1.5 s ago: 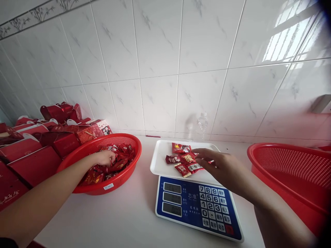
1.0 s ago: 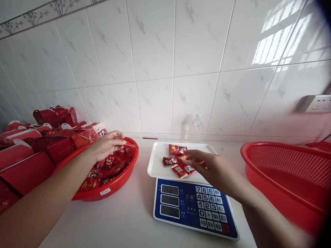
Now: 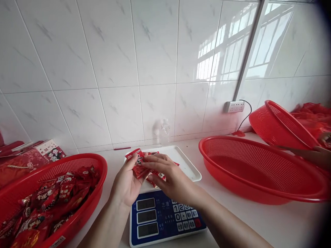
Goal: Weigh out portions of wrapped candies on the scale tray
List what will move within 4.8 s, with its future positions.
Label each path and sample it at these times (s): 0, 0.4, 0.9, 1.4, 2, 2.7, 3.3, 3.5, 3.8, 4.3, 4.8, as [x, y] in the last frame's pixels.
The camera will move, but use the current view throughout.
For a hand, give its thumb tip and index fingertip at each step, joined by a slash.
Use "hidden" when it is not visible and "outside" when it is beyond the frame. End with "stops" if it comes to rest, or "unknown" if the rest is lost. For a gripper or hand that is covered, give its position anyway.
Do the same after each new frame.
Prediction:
red candy packet with cream print: [155, 168] [155, 168] [155, 168] [155, 168] [155, 168] [155, 168] [158, 172] [150, 176] [157, 171] [221, 149] hidden
small red and gold candy: [153, 180] [153, 180] [153, 180] [153, 180] [153, 180] [153, 180] [153, 180] [155, 178] [158, 174] [221, 154] [247, 176]
red candy packet with white label: [163, 174] [163, 174] [163, 174] [163, 174] [173, 163] [270, 189] stops
small dark red candy: [176, 164] [170, 162] [193, 146] [222, 164] stops
red-orange snack packet with black character: [139, 164] [114, 161] [110, 161] [113, 162] [114, 163] [115, 163] [115, 162] [116, 162] [115, 162] [114, 163] [112, 162]
left hand: [136, 153]/[141, 150] [111, 147]/[112, 143] [109, 146]/[110, 143] [112, 147]/[114, 143] [113, 148]/[115, 143] [113, 148]/[116, 142] [114, 147]/[117, 143] [115, 148]/[117, 141] [114, 148]/[117, 143] [114, 148]/[115, 143] [112, 148]/[114, 142]
right hand: [151, 172]/[140, 161] [170, 161]/[168, 157] [196, 151]/[187, 147] [183, 167]/[177, 161] [184, 165]/[174, 164] [158, 172]/[152, 167] [157, 167]/[157, 172] [146, 181]/[149, 175] [160, 176]/[156, 173] [218, 150]/[217, 149] [147, 174]/[140, 165]

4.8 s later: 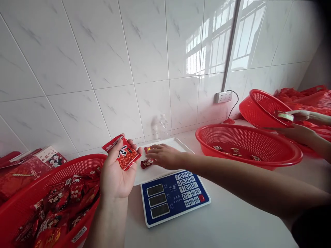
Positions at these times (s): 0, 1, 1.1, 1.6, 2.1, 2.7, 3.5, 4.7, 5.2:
red-orange snack packet with black character: [125, 154] [124, 154] [127, 154] [128, 153] [134, 151] [160, 136] hidden [162, 151] [164, 153]
tiny red candy: hidden hidden hidden hidden hidden [139, 152] [155, 160] [155, 159] [157, 158]
left hand: [122, 141]/[124, 136] [122, 142]/[124, 137] [124, 141]/[125, 137] [123, 141]/[125, 137] [126, 140]/[133, 138] [134, 143]/[144, 143] [157, 151]/[154, 156] [155, 162]/[158, 156] [125, 170]/[127, 166]

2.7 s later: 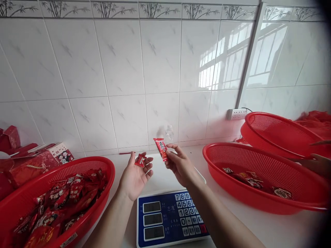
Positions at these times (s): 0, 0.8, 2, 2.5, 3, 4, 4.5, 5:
red-orange snack packet with black character: [162, 150] hidden [163, 164] [165, 166] stops
tiny red candy: [140, 161] [155, 172] [156, 170] stops
left hand: [136, 152]/[146, 154] [158, 164]/[154, 168] [155, 175]/[159, 169] [124, 177]/[126, 173] [74, 220]/[73, 189] [74, 190]/[65, 194] unknown
right hand: [167, 150]/[167, 147] [156, 168]/[153, 163] [162, 175]/[156, 170] [167, 167]/[162, 164] [168, 165]/[166, 159] [170, 165]/[167, 159] [169, 166]/[165, 161] [172, 163]/[168, 157]

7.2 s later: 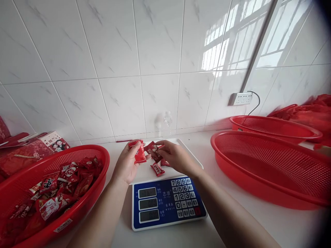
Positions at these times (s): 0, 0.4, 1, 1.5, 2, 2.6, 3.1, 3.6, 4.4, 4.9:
tiny red candy: [154, 158] [154, 158] [154, 154] [147, 149] [147, 149] [147, 149] [147, 149] [147, 149] [147, 149] hidden
dark red packet with cream emblem: [157, 154] [158, 158] [169, 160] hidden hidden [170, 162] stops
red snack packet with black character: [138, 152] [139, 152] [148, 154] [156, 156] stops
small orange-red candy: hidden hidden hidden hidden hidden hidden hidden hidden [136, 151] [147, 168]
pink-red candy with gold edges: hidden hidden hidden hidden hidden hidden hidden hidden [126, 157] [138, 163]
left hand: [141, 142]/[140, 142] [140, 149]/[137, 137] [155, 160]/[156, 163] [159, 165]/[159, 162] [154, 162]/[154, 155] [113, 155]/[114, 159] [39, 214]/[54, 196] unknown
right hand: [158, 152]/[153, 147] [159, 150]/[155, 146] [168, 150]/[164, 151] [167, 159]/[155, 158] [167, 157]/[160, 155] [174, 143]/[169, 137] [172, 147]/[167, 141] [170, 149]/[165, 143] [170, 150]/[164, 145] [172, 156]/[163, 152]

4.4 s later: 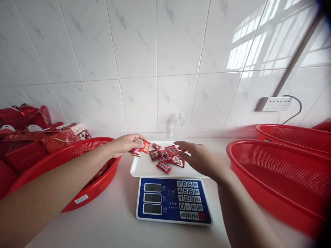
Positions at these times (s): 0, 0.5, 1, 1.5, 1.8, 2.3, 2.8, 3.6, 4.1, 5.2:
slim red candy with white label: [164, 167] [164, 167] [164, 167] [164, 167] [164, 167] [164, 167] [164, 167] [167, 160] [174, 153] hidden
dark red packet with cream emblem: [177, 161] [177, 161] [177, 161] [177, 161] [177, 161] [177, 161] [177, 161] [175, 156] [173, 152] [248, 174]
small orange-red candy: [145, 146] [155, 162] stops
pink-red candy with gold edges: [137, 151] [147, 158] hidden hidden hidden hidden [144, 133] [134, 137] [127, 136] [119, 136]
small red and white candy: hidden [153, 150] [170, 135] [196, 130] [194, 132] [192, 133] [163, 145] stops
left hand: [146, 146]/[147, 142] [158, 159]/[158, 155] [179, 140]/[177, 126] [171, 153]/[163, 144] [181, 154]/[176, 146] unknown
right hand: [178, 150]/[173, 145] [179, 156]/[172, 151] [175, 148]/[172, 128] [202, 133]/[197, 120] [199, 134]/[194, 121] [197, 135]/[193, 122] [170, 155]/[167, 136] [166, 163]/[165, 150] [176, 153]/[169, 148] [195, 148]/[195, 142]

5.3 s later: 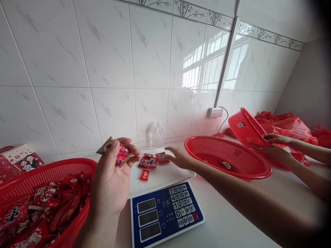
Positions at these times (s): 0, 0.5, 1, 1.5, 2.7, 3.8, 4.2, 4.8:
small maroon candy packet: [143, 163] [143, 163] [143, 163] [143, 163] [153, 162] hidden hidden hidden
small orange-red candy: [144, 176] [144, 176] [144, 176] [144, 176] [144, 176] [169, 157] hidden hidden
pink-red candy with gold edges: [119, 154] [118, 154] [121, 155] [123, 155] [128, 156] [130, 155] [135, 154] [148, 152]
left hand: [118, 141]/[127, 143] [115, 140]/[126, 143] [119, 141]/[130, 145] [121, 142]/[134, 145] [125, 143]/[138, 147] [130, 143]/[139, 145] [142, 148]/[138, 145] [152, 153]/[150, 148]
right hand: [165, 154]/[165, 148] [152, 165]/[150, 156] [193, 143]/[185, 136] [159, 162]/[157, 150] [146, 163]/[152, 165] [171, 160]/[171, 157] [203, 154]/[203, 152] [159, 144]/[153, 147]

